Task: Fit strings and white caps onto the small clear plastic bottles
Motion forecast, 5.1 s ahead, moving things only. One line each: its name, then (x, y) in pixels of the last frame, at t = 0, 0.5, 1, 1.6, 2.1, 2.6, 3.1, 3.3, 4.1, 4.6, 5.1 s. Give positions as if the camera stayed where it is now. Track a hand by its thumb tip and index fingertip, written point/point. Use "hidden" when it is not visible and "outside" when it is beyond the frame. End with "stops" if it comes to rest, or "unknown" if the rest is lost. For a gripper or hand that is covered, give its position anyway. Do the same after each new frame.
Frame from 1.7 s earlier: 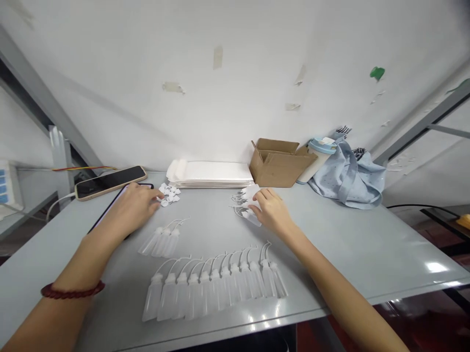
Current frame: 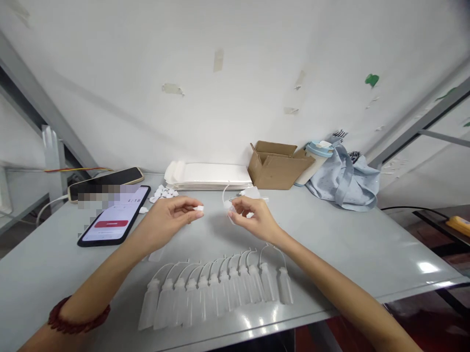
small clear plastic bottle with string: (231, 211) (237, 225) (237, 231) (237, 232) (238, 228) (238, 229) (240, 228) (239, 230) (250, 201) (251, 199) hidden
small white cap: (199, 208) (218, 221) (224, 230) (224, 232) (222, 230) (223, 231) (226, 231) (225, 234) (239, 199) hidden hidden
small white cap: hidden hidden hidden hidden hidden hidden hidden hidden hidden (146, 209) (156, 204)
left hand: (204, 211)/(202, 210) (222, 224)/(222, 221) (225, 234)/(227, 232) (227, 236)/(231, 238) (223, 231)/(223, 242) (225, 230)/(213, 255) (226, 234)/(222, 250) (225, 236)/(215, 256) (178, 201)/(179, 198) (140, 202)/(148, 207) unknown
right hand: (229, 213)/(230, 212) (236, 215)/(230, 225) (234, 218)/(237, 227) (234, 216)/(240, 228) (231, 228)/(230, 230) (231, 232)/(231, 231) (232, 228)/(235, 233) (230, 228)/(235, 237) (245, 204)/(244, 200) (248, 204)/(246, 201) (211, 231)/(206, 222)

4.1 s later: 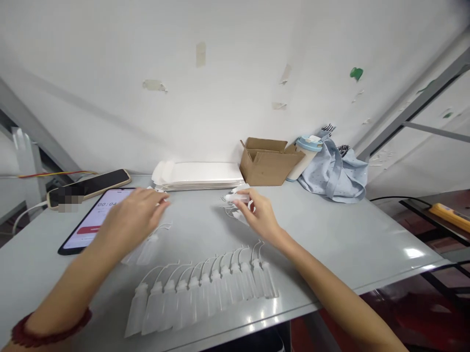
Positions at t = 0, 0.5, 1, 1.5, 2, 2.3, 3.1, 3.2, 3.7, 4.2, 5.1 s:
small clear plastic bottle with string: (148, 251) (148, 251) (148, 251) (139, 255) (190, 226) (223, 211) (225, 231) (224, 232) (221, 230) (221, 231) (220, 227)
small white cap: hidden (133, 213) (143, 206) (155, 199) (166, 199) (197, 217) (212, 230) (213, 230) (213, 228) stops
left hand: (165, 203)/(166, 199) (126, 205)/(135, 210) unknown
right hand: (235, 202)/(234, 198) (239, 202)/(237, 199) (201, 231)/(195, 222) (149, 260)/(143, 258) (186, 230)/(184, 231) (219, 221)/(229, 219) (221, 234)/(230, 228) (221, 229)/(229, 225) (222, 226)/(228, 225) (221, 224)/(229, 226) (222, 219)/(232, 234)

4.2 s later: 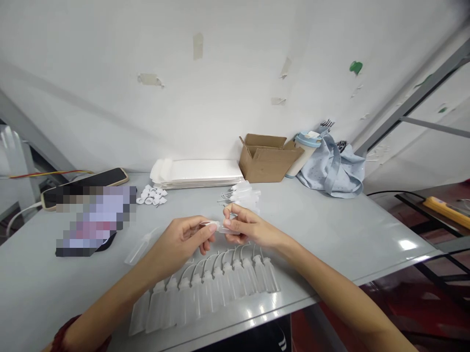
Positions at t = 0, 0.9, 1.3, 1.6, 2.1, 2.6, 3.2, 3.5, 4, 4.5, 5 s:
small clear plastic bottle with string: (223, 228) (222, 224) (224, 220) (225, 223) (224, 221) (223, 225) (240, 192) (241, 193) (242, 193) hidden hidden
small white cap: hidden hidden hidden hidden hidden hidden hidden hidden (144, 199) (150, 193) (146, 188)
left hand: (217, 224)/(215, 242) (211, 228)/(217, 225) (212, 221)/(210, 236) (212, 221)/(205, 241) (211, 219)/(201, 246) (215, 233)/(215, 237) (139, 200)/(142, 198) (143, 202)/(144, 201) (145, 200)/(143, 198) (150, 194)/(148, 192) (146, 192)/(143, 190)
right hand: (223, 221)/(230, 222) (224, 216)/(234, 231) (219, 222)/(219, 222) (222, 222)/(221, 225) (223, 219)/(222, 226) (222, 212)/(241, 226) (240, 194)/(235, 186) (240, 194)/(235, 188) (242, 194)/(238, 187) (153, 234)/(176, 244) (135, 251)/(151, 246)

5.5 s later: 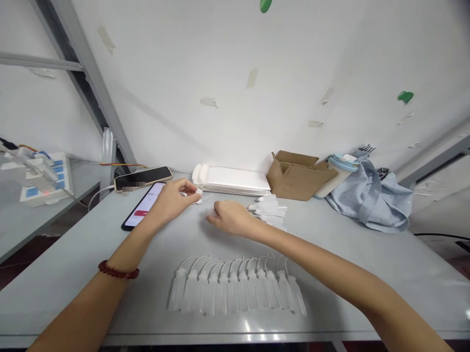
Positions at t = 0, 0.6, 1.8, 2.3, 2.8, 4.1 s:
small clear plastic bottle with string: (211, 217) (249, 226) (253, 226) stops
small white cap: (198, 192) (232, 228) (242, 224) stops
left hand: (202, 194)/(198, 193) (236, 231)/(230, 230) (247, 223)/(242, 229) (248, 227)/(241, 235) (248, 226)/(242, 239) (248, 225)/(239, 242)
right hand: (210, 218)/(217, 220) (243, 230)/(247, 224) (252, 230)/(251, 224) (252, 231)/(250, 225) (253, 229)/(252, 225) (254, 229)/(248, 230)

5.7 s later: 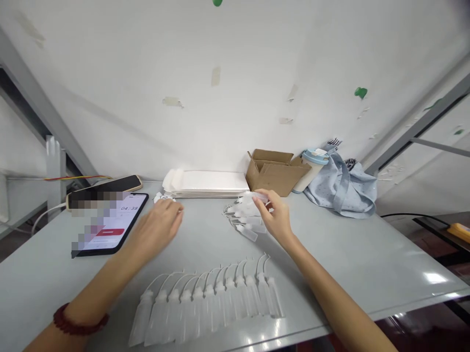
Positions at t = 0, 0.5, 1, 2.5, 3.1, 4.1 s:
small clear plastic bottle with string: (264, 296) (264, 296) (267, 300) (231, 224) (240, 223) (230, 227)
small white cap: hidden (175, 211) (190, 218) (201, 217) (195, 240) (190, 239)
left hand: (183, 212)/(184, 214) (175, 212)/(175, 211) (191, 219)/(190, 219) (205, 217)/(203, 218) (214, 246)/(209, 253) (213, 238)/(209, 248)
right hand: (255, 198)/(252, 195) (251, 199)/(248, 190) (272, 281)/(299, 294) (228, 221)/(230, 230) (243, 218)/(231, 228) (229, 230)/(230, 232)

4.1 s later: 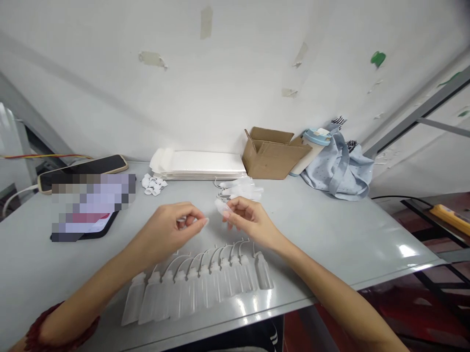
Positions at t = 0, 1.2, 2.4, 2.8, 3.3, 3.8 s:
small clear plastic bottle with string: (224, 210) (223, 216) (222, 226) (223, 227) (224, 227) (227, 226)
small white cap: (181, 223) (173, 199) (207, 217) (212, 222) stops
left hand: (206, 221)/(203, 231) (180, 198)/(186, 191) (213, 216)/(211, 222) (214, 219)/(209, 229) (212, 218)/(209, 229) (211, 224)/(218, 224)
right hand: (223, 213)/(225, 214) (224, 217)/(215, 201) (222, 220)/(215, 215) (221, 221)/(221, 214) stops

